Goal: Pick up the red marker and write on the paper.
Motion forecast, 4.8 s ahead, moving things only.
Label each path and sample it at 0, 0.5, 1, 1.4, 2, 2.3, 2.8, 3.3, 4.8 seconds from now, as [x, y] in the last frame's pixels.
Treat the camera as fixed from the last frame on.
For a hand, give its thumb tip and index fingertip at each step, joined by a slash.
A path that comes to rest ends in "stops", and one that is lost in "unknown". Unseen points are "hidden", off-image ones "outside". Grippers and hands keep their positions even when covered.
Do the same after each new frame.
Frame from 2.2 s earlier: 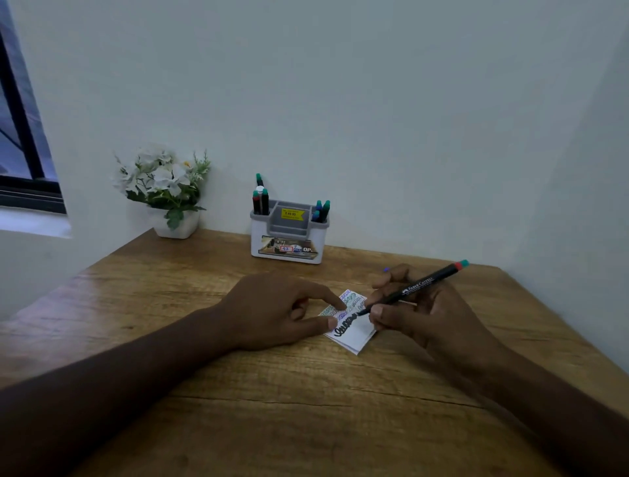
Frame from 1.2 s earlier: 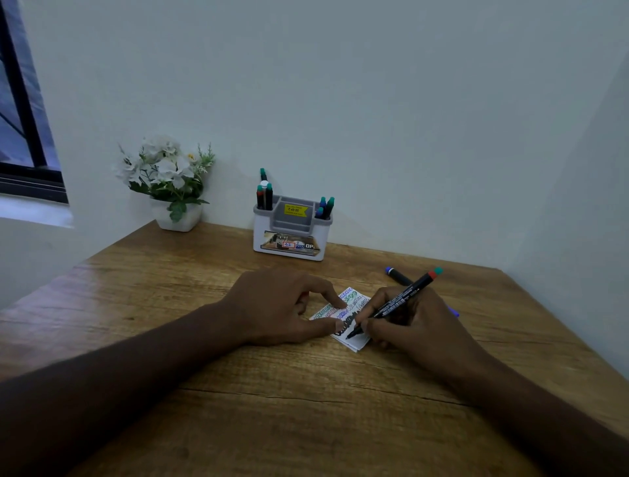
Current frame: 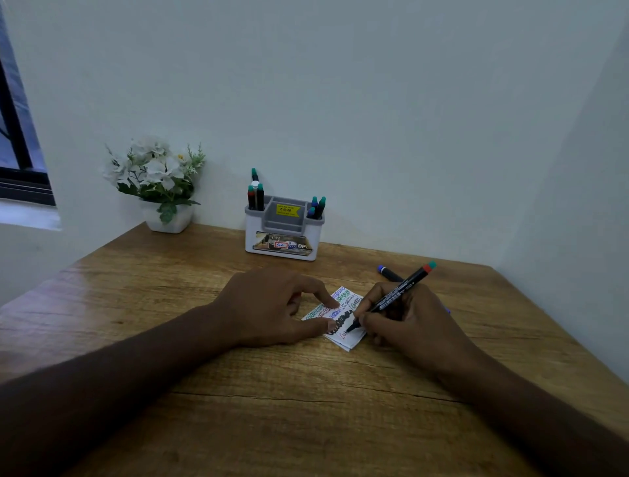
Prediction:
black marker with red band and teal end: [393, 295] [395, 293] [397, 291] [397, 290] [400, 288] [400, 289] [404, 286] [433, 273] [373, 300]
red marker cap: hidden hidden hidden hidden hidden hidden hidden [308, 285] [322, 304]
left hand: [335, 319]/[333, 295] [335, 318]/[334, 296] [336, 319]/[334, 296] [337, 319]/[334, 296] [336, 318]/[335, 296] [336, 319]/[334, 296] [337, 319]/[335, 297] [340, 305]/[345, 236] [340, 316]/[360, 234]
right hand: [361, 316]/[360, 318] [363, 311]/[362, 314] [364, 309]/[364, 312] [365, 306]/[364, 309] [368, 304]/[367, 306] [368, 305]/[366, 307] [372, 300]/[369, 303] [395, 280]/[388, 277] [344, 305]/[341, 296]

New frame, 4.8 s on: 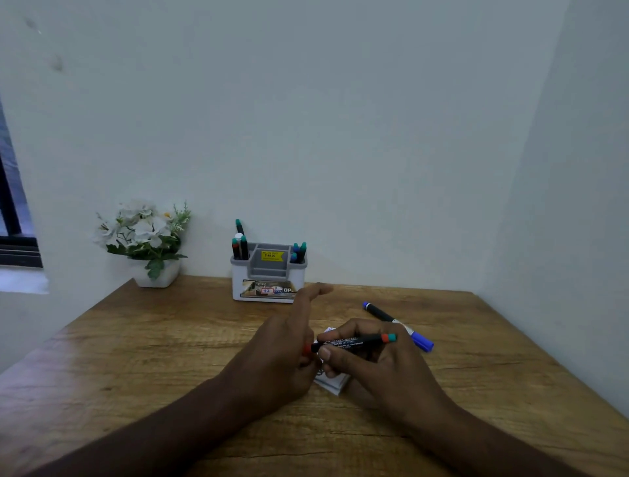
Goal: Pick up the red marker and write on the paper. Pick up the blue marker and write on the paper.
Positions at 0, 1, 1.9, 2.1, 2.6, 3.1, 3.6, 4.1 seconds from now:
black marker with red band and teal end: [352, 343] [325, 299] [264, 226] [269, 214] [272, 249] [262, 258] stops
black and silver marker with blue end: [395, 323] hidden [397, 322] [391, 318] [390, 318] [371, 288] [360, 310] [359, 314]
red marker cap: [307, 349] [318, 343] hidden hidden hidden hidden hidden hidden
left hand: [326, 359]/[337, 279] [326, 327]/[332, 263] [272, 249]/[266, 189] [269, 226]/[267, 179] [255, 236]/[262, 223] [325, 326]/[328, 310] [333, 329]/[339, 328] [339, 329]/[347, 307]
right hand: [326, 350]/[323, 340] [339, 326]/[351, 274] [376, 316]/[377, 298] [374, 317]/[375, 299] [377, 319]/[379, 296] [378, 298]/[376, 292] [346, 319]/[347, 306] [345, 322]/[340, 314]

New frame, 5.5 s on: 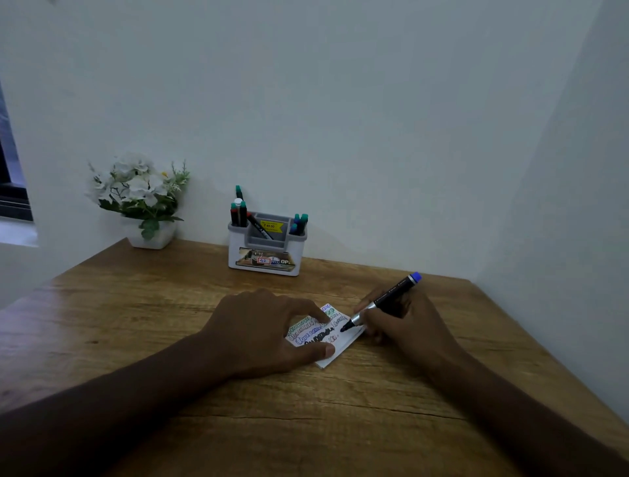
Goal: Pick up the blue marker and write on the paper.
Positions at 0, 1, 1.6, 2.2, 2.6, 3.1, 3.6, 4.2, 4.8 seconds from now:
black and silver marker with blue end: [384, 300] [383, 302] [385, 300] [389, 298] [392, 298] [392, 297] [410, 285] [373, 310] [380, 305]
left hand: [336, 342]/[329, 306] [336, 344]/[330, 308] [336, 343]/[330, 308] [337, 344]/[332, 308] [337, 344]/[331, 308] [336, 344]/[331, 307] [339, 355]/[333, 309] stops
right hand: [363, 311]/[358, 315] [363, 313]/[358, 315] [366, 309]/[361, 311] [370, 306]/[365, 308] [372, 306]/[368, 310] [371, 305]/[369, 306] [381, 291]/[381, 293] [349, 322]/[349, 324] [359, 317]/[356, 319]

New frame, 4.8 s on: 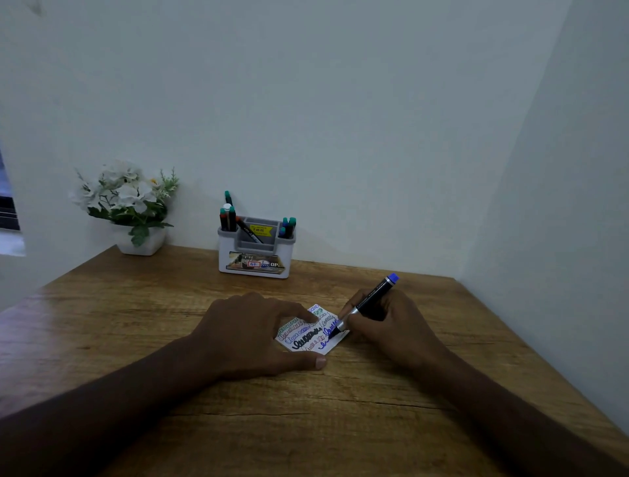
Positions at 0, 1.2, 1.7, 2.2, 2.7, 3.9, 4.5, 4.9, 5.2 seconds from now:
black and silver marker with blue end: [366, 304] [377, 298] [391, 279] [356, 290] [339, 301] [331, 263] [269, 191] [270, 199] [252, 228]
blue marker cap: hidden hidden [281, 292] [290, 301] [297, 313] [294, 284] [267, 221] [265, 233] [267, 238]
left hand: [326, 357]/[321, 310] [327, 360]/[321, 312] [289, 289]/[303, 279] [296, 310]/[304, 270] [306, 312]/[322, 274] [323, 275]/[334, 247] [272, 197]/[264, 173] [268, 208]/[255, 179] [269, 200]/[249, 176]
right hand: [345, 316]/[343, 318] [356, 307]/[355, 309] [369, 286]/[365, 281] [353, 296]/[349, 284] [336, 302]/[331, 295] [338, 282]/[348, 255] [339, 306]/[345, 277] [339, 308]/[341, 287] [339, 310]/[338, 293]

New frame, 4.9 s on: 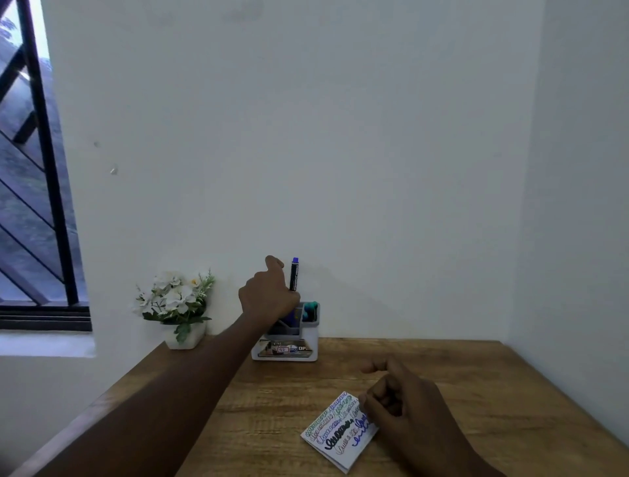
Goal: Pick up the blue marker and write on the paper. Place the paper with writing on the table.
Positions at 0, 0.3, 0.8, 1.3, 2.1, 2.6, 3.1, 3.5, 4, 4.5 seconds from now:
black and silver marker with blue end: [293, 283] [280, 312] stops
folded white paper with scribbles: [341, 431] [341, 431] [341, 431] [332, 438] [328, 431] stops
left hand: [292, 292]/[278, 268] [292, 285]/[273, 266] [293, 281]/[282, 268] [328, 439]/[321, 402] [306, 438]/[317, 403] [305, 438]/[320, 401] [294, 436]/[313, 384] [300, 416]/[298, 372] [290, 415]/[288, 378] [289, 411]/[289, 377]
right hand: [365, 397]/[362, 375] [364, 399]/[361, 382] [367, 412]/[359, 413] [347, 410]/[341, 404] [350, 421]/[348, 390] [346, 418]/[354, 377] [358, 419]/[354, 381] [357, 410]/[361, 381] [347, 407]/[363, 382] [344, 402]/[359, 380]

